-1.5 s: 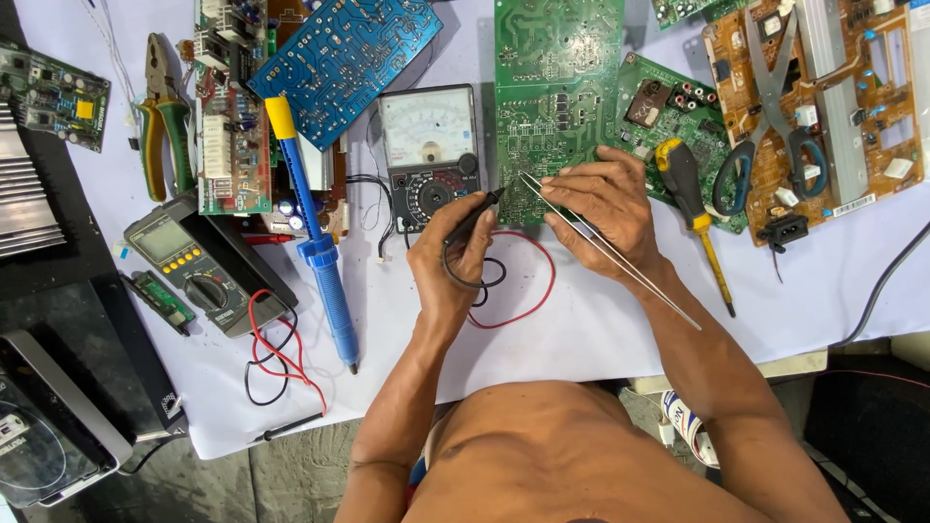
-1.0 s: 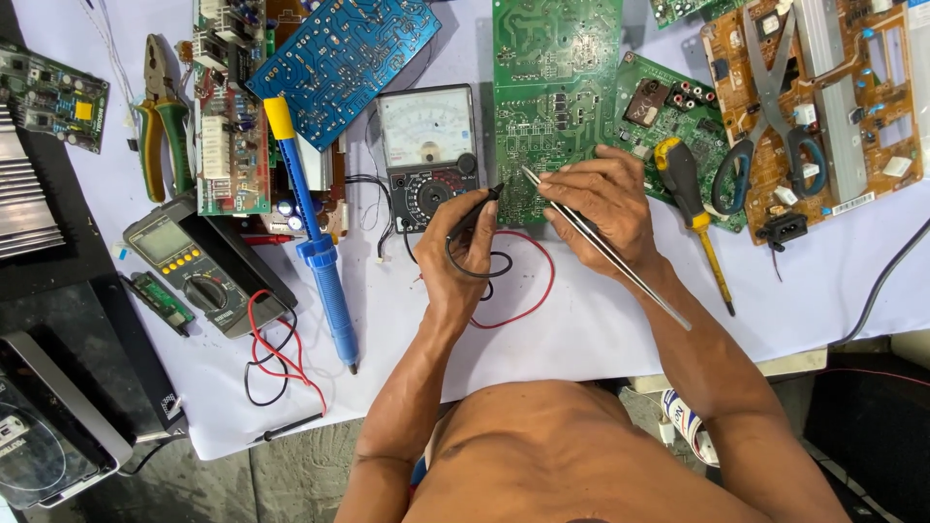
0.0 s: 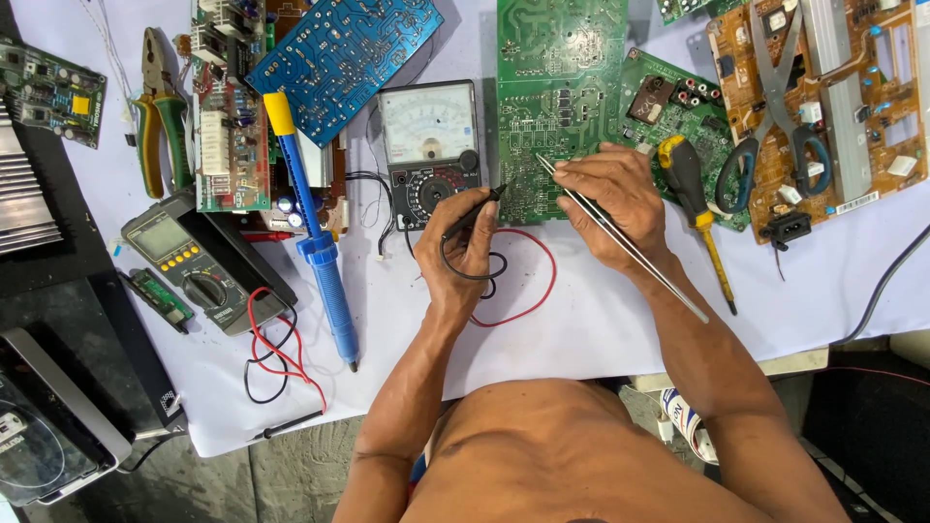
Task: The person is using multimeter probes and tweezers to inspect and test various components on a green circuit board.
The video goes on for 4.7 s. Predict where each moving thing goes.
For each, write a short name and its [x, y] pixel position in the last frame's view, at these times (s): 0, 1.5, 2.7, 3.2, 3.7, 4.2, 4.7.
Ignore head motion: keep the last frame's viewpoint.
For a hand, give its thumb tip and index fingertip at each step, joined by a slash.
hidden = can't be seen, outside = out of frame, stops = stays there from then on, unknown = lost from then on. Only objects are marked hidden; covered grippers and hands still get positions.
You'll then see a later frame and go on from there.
right hand: [558, 198]/[552, 178] [550, 207]/[546, 185] [549, 206]/[543, 184] [546, 211]/[542, 184] [544, 216]/[538, 193] [551, 205]/[544, 182] [553, 202]/[546, 180]

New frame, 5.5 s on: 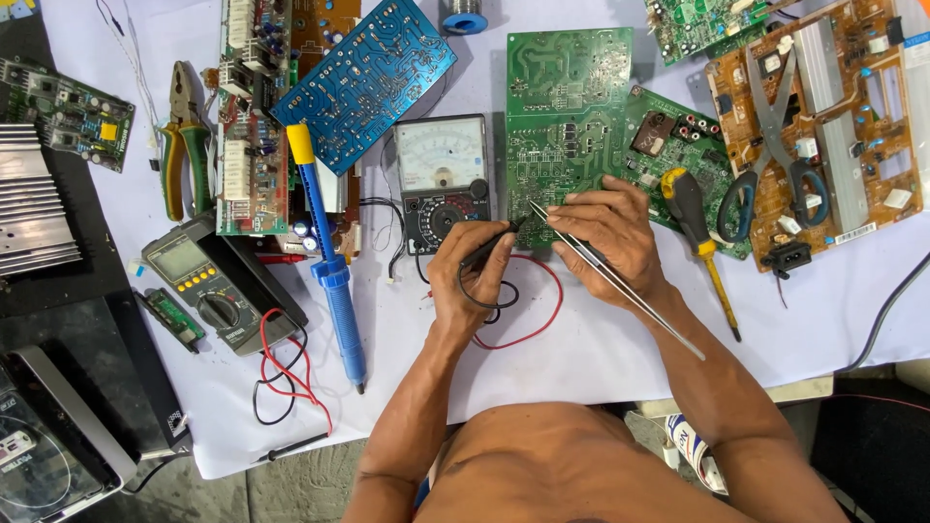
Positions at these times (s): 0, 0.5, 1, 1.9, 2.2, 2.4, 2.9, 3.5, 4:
long metal tweezers: [616, 279] [626, 275] [621, 270] [626, 267] [626, 272] [627, 275] [623, 271] [634, 271] [626, 270]
right hand: [552, 243]/[547, 220] [559, 237]/[557, 214] [563, 229]/[561, 206] [563, 231]/[561, 206] [558, 239]/[554, 216] [557, 240]/[552, 221] [565, 229]/[561, 208] stops

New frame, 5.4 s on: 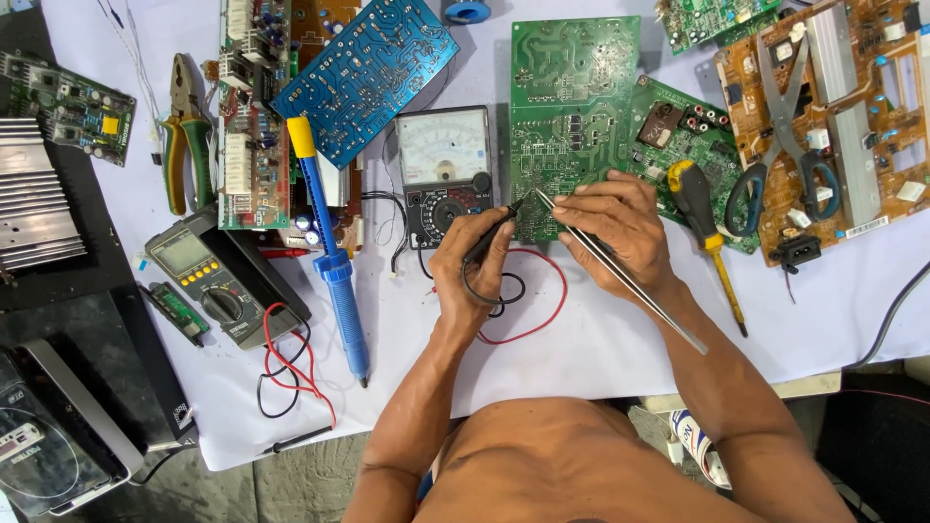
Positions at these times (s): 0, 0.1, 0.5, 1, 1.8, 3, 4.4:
long metal tweezers: [620, 270] [632, 267] [629, 276] [645, 257] [662, 252] [653, 247] [649, 255]
left hand: [509, 226]/[506, 213] [508, 227]/[505, 214] [508, 228]/[505, 216] [521, 217]/[520, 204] [507, 215]/[506, 207] [508, 220]/[507, 214] [501, 209]/[498, 204]
right hand: [560, 233]/[554, 212] [564, 231]/[558, 210] [562, 239]/[557, 220] [558, 225]/[563, 222] [576, 222]/[571, 215] [572, 221]/[566, 206] [565, 225]/[560, 214]

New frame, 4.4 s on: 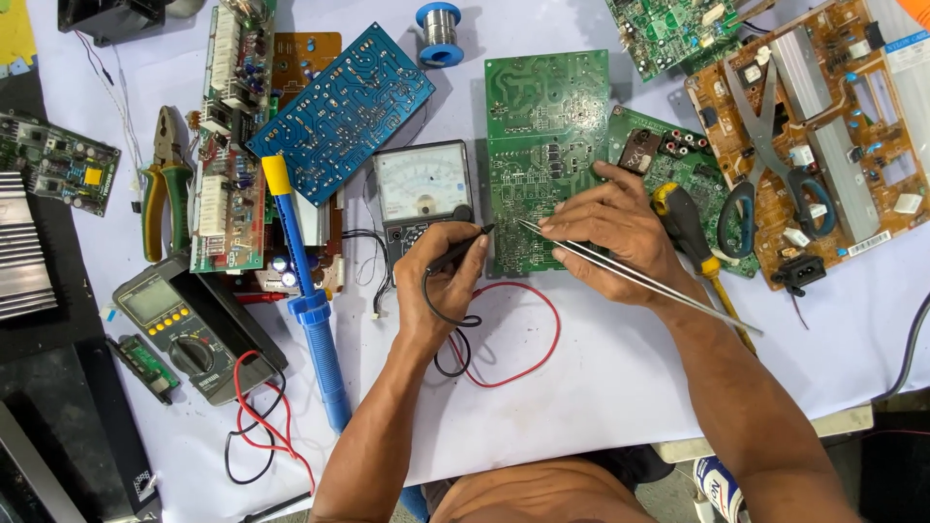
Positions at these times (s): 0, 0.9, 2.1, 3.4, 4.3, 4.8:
long metal tweezers: [642, 276] [622, 278] [624, 279] [642, 269] [635, 268] [635, 271]
left hand: [483, 236]/[479, 232] [487, 241]/[483, 239] [484, 246]/[480, 248] [497, 244]/[493, 240] stops

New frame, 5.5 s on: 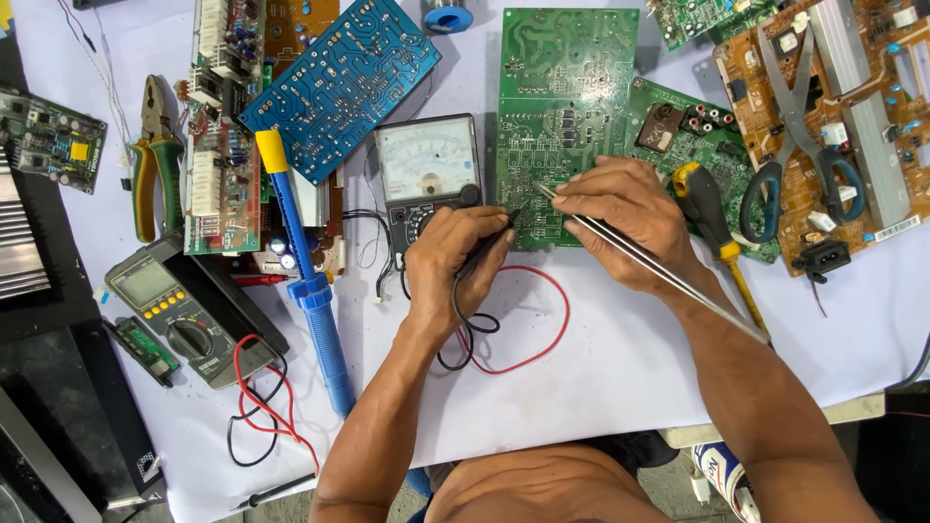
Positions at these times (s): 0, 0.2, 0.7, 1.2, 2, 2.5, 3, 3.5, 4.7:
left hand: [515, 232]/[508, 226] [500, 222]/[498, 215] [506, 221]/[502, 216] [504, 221]/[499, 216] [508, 231]/[503, 227] [498, 225]/[493, 221] stops

